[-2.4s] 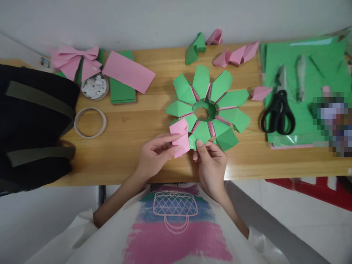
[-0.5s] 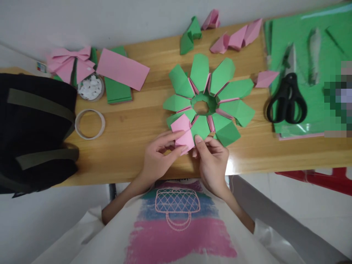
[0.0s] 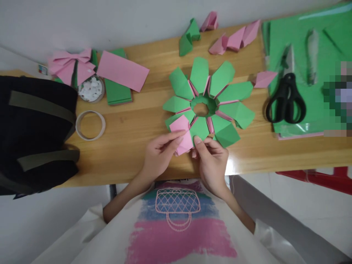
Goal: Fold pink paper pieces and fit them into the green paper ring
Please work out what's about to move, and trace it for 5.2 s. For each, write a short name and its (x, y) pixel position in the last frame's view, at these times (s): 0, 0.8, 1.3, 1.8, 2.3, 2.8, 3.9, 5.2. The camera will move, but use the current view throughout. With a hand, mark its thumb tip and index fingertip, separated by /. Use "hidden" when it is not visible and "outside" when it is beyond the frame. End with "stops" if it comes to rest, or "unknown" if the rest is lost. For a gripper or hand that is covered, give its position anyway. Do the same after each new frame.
green paper petal ring: (204, 106) (206, 106) (206, 107) (205, 105) (205, 104) (204, 104) (207, 110) (205, 130)
folded pink paper piece: (181, 135) (184, 133) (182, 133) (183, 133) (182, 132) (181, 133) (186, 137) (187, 155)
left hand: (182, 138)/(186, 133) (183, 137)/(190, 131) (187, 138)/(191, 128) (186, 135)/(192, 125) (185, 133)/(188, 124) (187, 136)/(187, 124) (188, 135)/(188, 123) (130, 157)/(136, 151)
right hand: (195, 138)/(194, 148) (195, 139)/(194, 150) (194, 139)/(195, 150) (189, 142)/(193, 153) (198, 140)/(196, 147) (197, 140)/(195, 152) (190, 142)/(195, 155) (227, 175)/(218, 164)

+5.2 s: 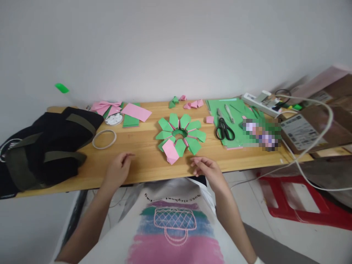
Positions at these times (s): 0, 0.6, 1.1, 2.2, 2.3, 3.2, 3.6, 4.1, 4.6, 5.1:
green paper petal ring: (180, 135) (179, 132) (179, 130) (183, 127) (183, 128) (182, 129) (181, 127) (182, 127) stops
folded pink paper piece: (171, 152) (171, 149) (177, 146) (184, 144) (184, 144) (183, 147) (183, 147) (183, 147) (184, 147) (183, 143)
left hand: (130, 157)/(134, 157) (162, 147)/(168, 141) (164, 147)/(171, 140) (167, 140)/(164, 138) (168, 141)/(164, 139) (170, 143)/(169, 142) (170, 143)/(171, 141) (171, 143)/(172, 141) (173, 150)/(170, 130) (178, 138)/(179, 140)
right hand: (194, 159)/(191, 161) (178, 154)/(175, 148) (182, 149)/(180, 148) (184, 146)/(183, 147) (184, 146)/(183, 146) (181, 149)/(183, 139) (179, 152)/(170, 141) (179, 147)/(179, 152) (181, 148)/(183, 148) (180, 147)/(184, 144)

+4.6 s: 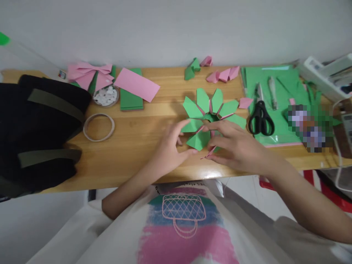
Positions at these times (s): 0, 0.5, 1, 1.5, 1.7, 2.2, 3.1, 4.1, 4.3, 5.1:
green paper petal ring: (211, 120) (213, 120) (214, 112) (217, 118) (215, 119) (212, 121) (211, 120) (212, 119) (212, 118) (220, 106)
folded pink paper piece: (211, 152) (213, 149) (216, 135) (220, 139) (218, 136) (219, 143) (215, 144) (214, 147) (218, 143) (224, 116)
left hand: (194, 151)/(190, 123) (205, 140)/(204, 139) (204, 123)/(207, 125) (206, 129)/(208, 130) (205, 134)/(208, 136) (203, 134)/(203, 135) (203, 131)/(203, 132) (204, 134)/(207, 136) (203, 133)/(206, 137) (207, 112)/(204, 118)
right hand: (207, 154)/(209, 151) (207, 154)/(213, 150) (213, 160)/(224, 113) (211, 142)/(232, 117) (219, 139)/(225, 126) (221, 136)/(218, 131) (211, 133)/(208, 136) (218, 156)/(213, 138) (224, 148)/(215, 146) (249, 141)/(254, 129)

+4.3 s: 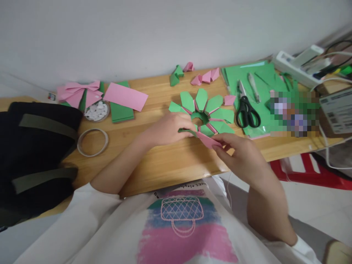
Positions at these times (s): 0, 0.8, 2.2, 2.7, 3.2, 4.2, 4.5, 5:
green paper petal ring: (200, 118) (205, 106) (190, 114) (188, 113) stops
folded pink paper piece: (208, 141) (209, 115) (201, 144) (195, 141) (193, 138) stops
left hand: (194, 134)/(197, 137) (194, 114)/(191, 119) (185, 137)/(192, 137) (180, 137)/(186, 134) (176, 134)/(186, 132) (174, 133)/(184, 131) stops
right hand: (215, 145)/(207, 144) (233, 135)/(237, 124) unknown

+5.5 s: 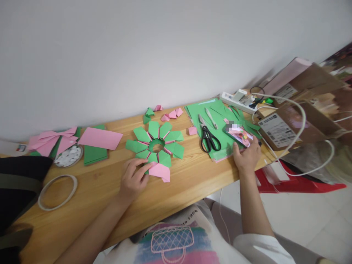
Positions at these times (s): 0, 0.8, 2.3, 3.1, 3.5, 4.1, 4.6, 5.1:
right hand: (234, 144)/(251, 135) (233, 143)/(251, 135) (233, 143)/(249, 136) (237, 143)/(251, 136) (243, 145)/(243, 145) (241, 144)/(242, 145) (238, 144)/(238, 148) (238, 144)/(238, 149)

